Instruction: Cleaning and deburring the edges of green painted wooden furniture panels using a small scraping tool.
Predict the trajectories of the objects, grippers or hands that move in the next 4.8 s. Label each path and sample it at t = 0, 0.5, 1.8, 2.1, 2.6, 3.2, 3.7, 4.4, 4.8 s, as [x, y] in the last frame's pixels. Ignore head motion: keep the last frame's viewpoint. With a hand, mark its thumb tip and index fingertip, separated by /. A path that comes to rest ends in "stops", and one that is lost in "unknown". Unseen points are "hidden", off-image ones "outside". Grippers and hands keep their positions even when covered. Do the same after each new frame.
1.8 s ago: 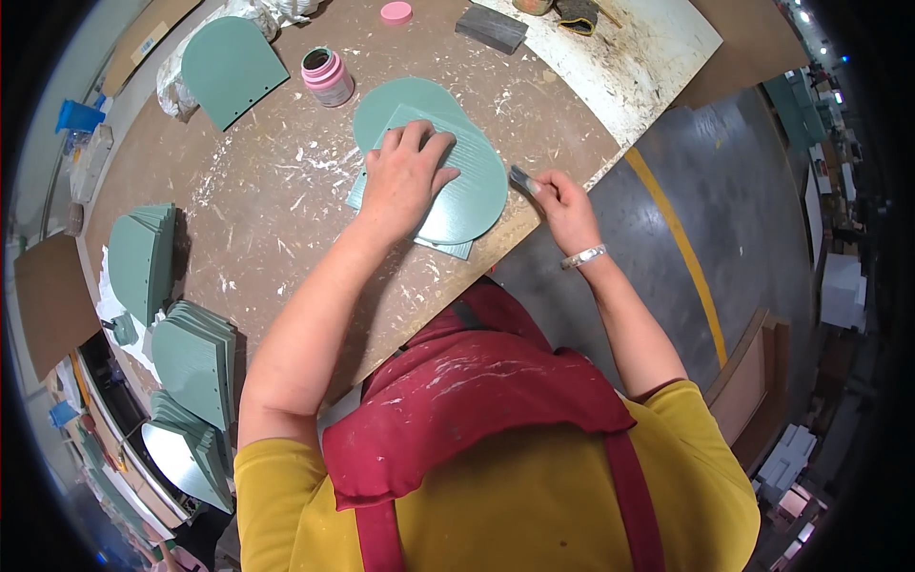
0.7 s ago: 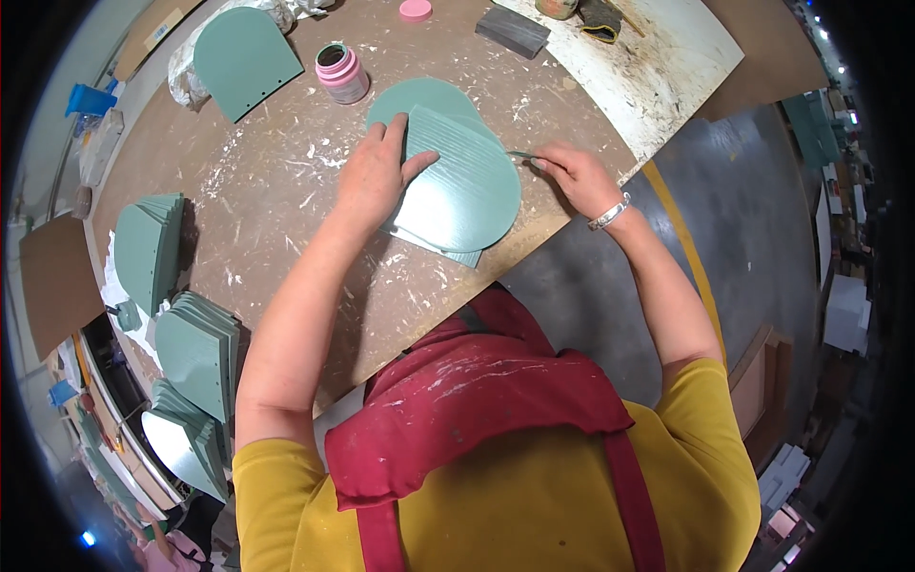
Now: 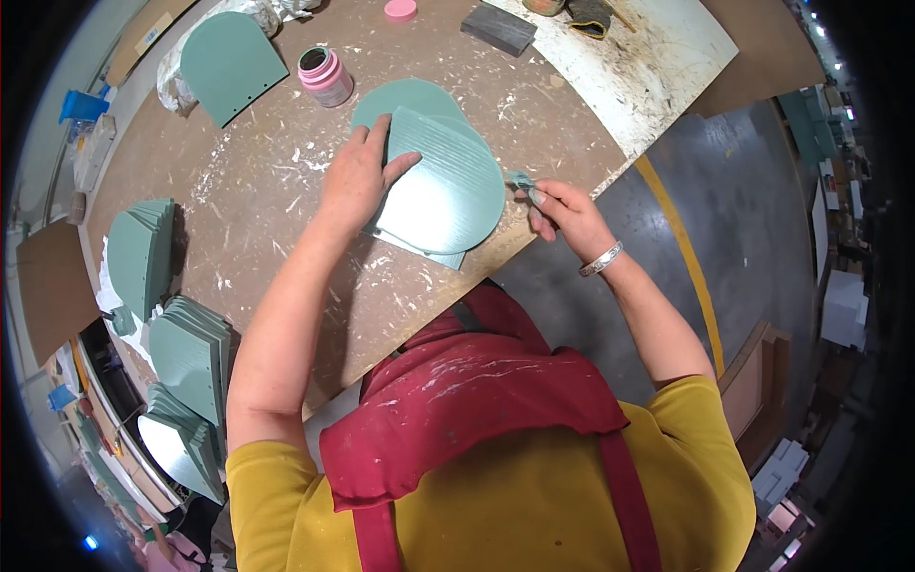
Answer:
small metal scraper blade: [523, 183] [520, 190] [529, 194] [523, 195] [529, 198] [506, 210] [514, 186] [541, 157] [470, 64]
green arched wooden panel: [437, 183] [442, 186] [434, 184] [431, 184] [432, 184] [424, 189] [427, 191] [415, 173] [418, 173]
left hand: [417, 156]/[383, 118] [419, 159]/[381, 123] [410, 161]/[371, 116] [407, 163]/[362, 120] [406, 163]/[355, 125] [396, 172]/[351, 129] [394, 172]/[349, 134] [369, 158]/[331, 137] [341, 153]/[313, 133]
right hand: [534, 194]/[519, 204] [525, 195]/[515, 201] [533, 206]/[542, 199] [526, 212]/[537, 201] [531, 212]/[545, 202] [514, 222]/[519, 218] [524, 203]/[531, 198] [547, 174]/[542, 175] [487, 74]/[476, 75]

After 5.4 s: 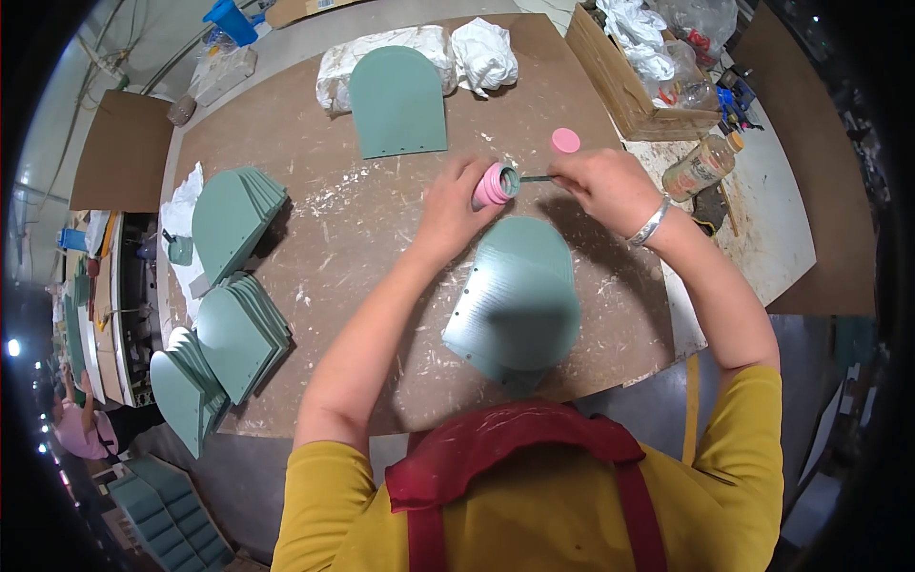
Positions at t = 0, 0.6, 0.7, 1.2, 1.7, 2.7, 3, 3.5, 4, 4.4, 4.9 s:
small metal scraper blade: [535, 179] [528, 201] [529, 204] [557, 211] [546, 214] [584, 364] [572, 358] [568, 356] [573, 362] [572, 358] [546, 374]
open pink jar: [495, 186] [502, 198] [503, 200] [488, 185] [504, 200] [459, 201] stops
left hand: [500, 205]/[490, 161] [498, 217]/[500, 173] [497, 218]/[502, 174] [494, 207]/[483, 165] [502, 222]/[498, 175] [453, 231]/[432, 190] [505, 327]/[522, 293] [512, 322]/[522, 294] [510, 308]/[522, 289] [506, 295]/[523, 277] [510, 295]/[525, 276]
right hand: [569, 179]/[564, 178] [566, 204]/[553, 201] [562, 207]/[551, 205] [578, 220]/[572, 223] [566, 221]/[559, 229] [587, 377]/[588, 374] [577, 371]/[577, 372] [575, 369]/[575, 371] [578, 373]/[576, 374] [577, 373]/[574, 371] [553, 389]/[546, 389]

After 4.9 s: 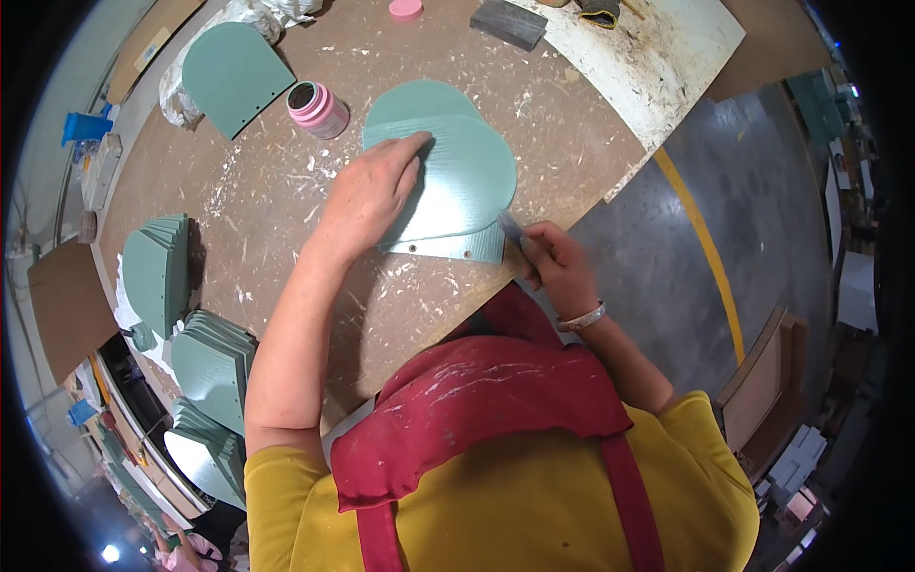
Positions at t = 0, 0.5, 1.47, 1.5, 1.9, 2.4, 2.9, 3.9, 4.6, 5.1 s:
small metal scraper blade: [512, 229] [514, 231] [529, 200] [535, 200] [530, 194] [526, 136] [494, 126] [471, 121] [458, 118] [425, 110]
green arched wooden panel: [443, 180] [441, 180] [441, 177] [441, 178] [440, 179] [435, 180] [434, 183] [432, 185] [430, 193] [429, 194]
left hand: [413, 162]/[421, 138] [413, 164]/[422, 140] [407, 168]/[419, 142] [408, 168]/[419, 142] [404, 170]/[420, 141] [389, 181]/[354, 153] [397, 186]/[363, 159] [402, 187]/[361, 155] [402, 180]/[384, 137] [399, 182]/[383, 141]
right hand: [528, 241]/[521, 245] [526, 247]/[521, 248] [546, 211]/[540, 213] [549, 207]/[543, 209] [548, 197]/[544, 198] [545, 135]/[541, 142] [512, 111]/[515, 120] [478, 104]/[483, 110] [470, 110]/[475, 117] [437, 100]/[443, 106]

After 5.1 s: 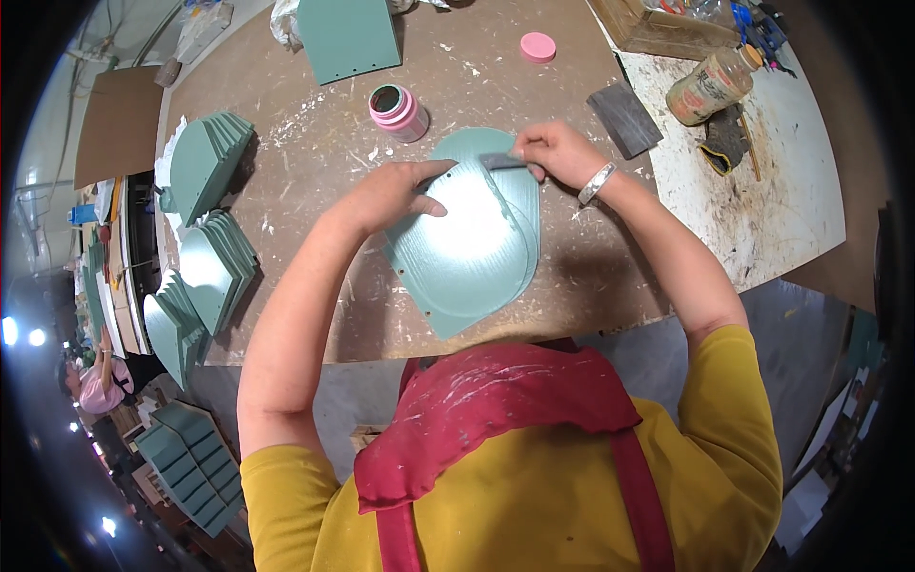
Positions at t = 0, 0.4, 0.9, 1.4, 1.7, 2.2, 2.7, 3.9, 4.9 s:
small metal scraper blade: [502, 160] [499, 157] [561, 139] [603, 193] [627, 260] [608, 238] [596, 191] [623, 257] [491, 209]
green arched wooden panel: [460, 239] [461, 238] [459, 240] [470, 240] [470, 240] [470, 240] [470, 240] [463, 230] [372, 120]
green arched wooden panel: [349, 36] [349, 36] [349, 36] [349, 36] [372, 21] [310, 55] [260, 236] [262, 283] [262, 283]
green arched wooden panel: hidden hidden hidden hidden [376, 23] [324, 56] [302, 220] [331, 279] hidden
left hand: [440, 214]/[450, 166] [443, 216]/[453, 164] [443, 214]/[444, 168] [311, 75]/[313, 79] [350, 37]/[326, 38] [306, 69]/[300, 70] [269, 243]/[270, 230] [429, 199]/[430, 185] [354, 198]/[353, 165]
right hand: [517, 156]/[520, 165] [516, 148]/[516, 156] [575, 162]/[568, 150] [604, 222]/[603, 205] [618, 283]/[623, 268] [602, 264]/[605, 251] [601, 222]/[599, 204] [620, 285]/[619, 266] [515, 228]/[510, 236]

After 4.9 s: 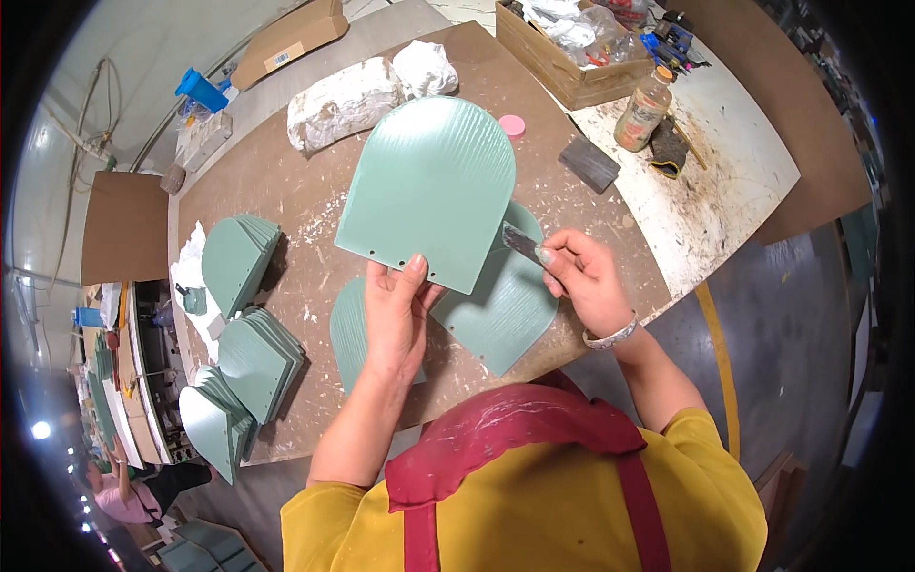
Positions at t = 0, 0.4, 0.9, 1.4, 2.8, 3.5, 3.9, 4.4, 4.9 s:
small metal scraper blade: [522, 245] [516, 250] [533, 232] [521, 240] [527, 257] [564, 237] [559, 233] [473, 293] [516, 264]
green arched wooden panel: [427, 193] [430, 203] [420, 210] [428, 221] [388, 222] [346, 125] [353, 126] stops
green arched wooden panel: [352, 329] [352, 329] [352, 329] [352, 329] [352, 329] [352, 329] [352, 329] [352, 329] [343, 348]
left hand: [420, 256]/[407, 235] [417, 268]/[408, 246] [410, 279]/[397, 255] [410, 291]/[399, 267] [379, 282]/[368, 259] [361, 154]/[359, 153] [363, 155]/[383, 160] [325, 323]/[313, 310] [347, 347]/[329, 337]
right hand: [542, 253]/[540, 260] [540, 254]/[536, 261] [548, 247]/[543, 254] [544, 248]/[540, 255] [547, 262]/[546, 270] [575, 243]/[577, 250] [571, 238]/[571, 243] [490, 292]/[484, 297] [529, 270]/[523, 276]

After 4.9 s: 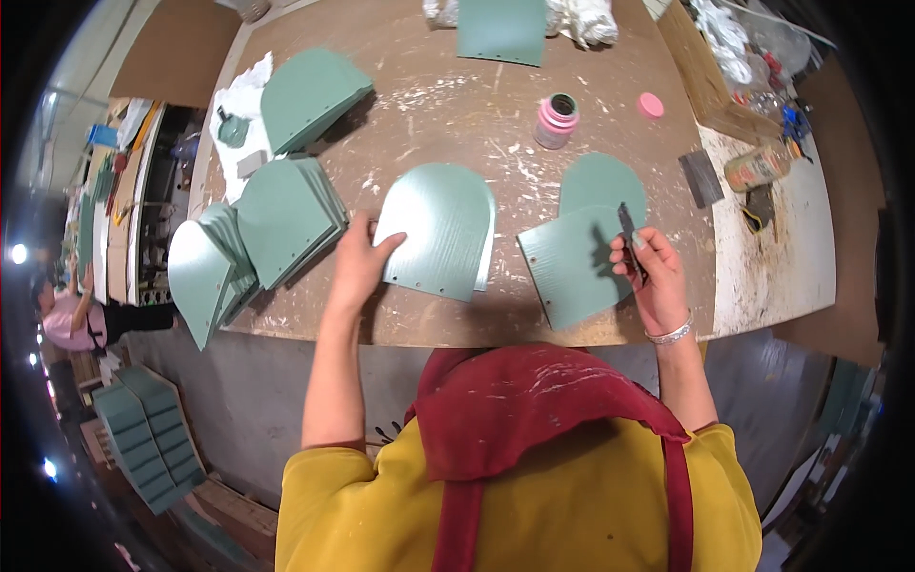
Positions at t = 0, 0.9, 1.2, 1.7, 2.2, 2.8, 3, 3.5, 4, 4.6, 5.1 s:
small metal scraper blade: [628, 229] [663, 288] [649, 277] [628, 294] [633, 288] [629, 272] [648, 254] [654, 209] [674, 178] [635, 186] [625, 199]
open pink jar: [556, 120] [556, 120] [556, 120] [556, 120] [556, 120] [556, 120] [556, 120] [556, 120] [598, 139] [593, 178] [591, 174]
green arched wooden panel: [433, 232] [548, 276] [577, 251] stops
left hand: [402, 235]/[382, 217] [555, 231]/[559, 222] [589, 219]/[597, 186] [582, 272]/[602, 201] [582, 273]/[603, 201] [575, 274]/[599, 202] [575, 271]/[599, 197] [540, 149]/[513, 103] [593, 164]/[599, 112] [578, 197]/[602, 153] [574, 194]/[602, 153]
right hand: [638, 241]/[629, 243] [670, 300]/[664, 301] [658, 290]/[654, 292] [640, 302]/[638, 309] [643, 301]/[640, 306] [644, 281]/[641, 289] [658, 267]/[654, 269] [661, 214]/[651, 212] [687, 202]/[682, 189] [671, 212]/[665, 205] [653, 210]/[646, 201]

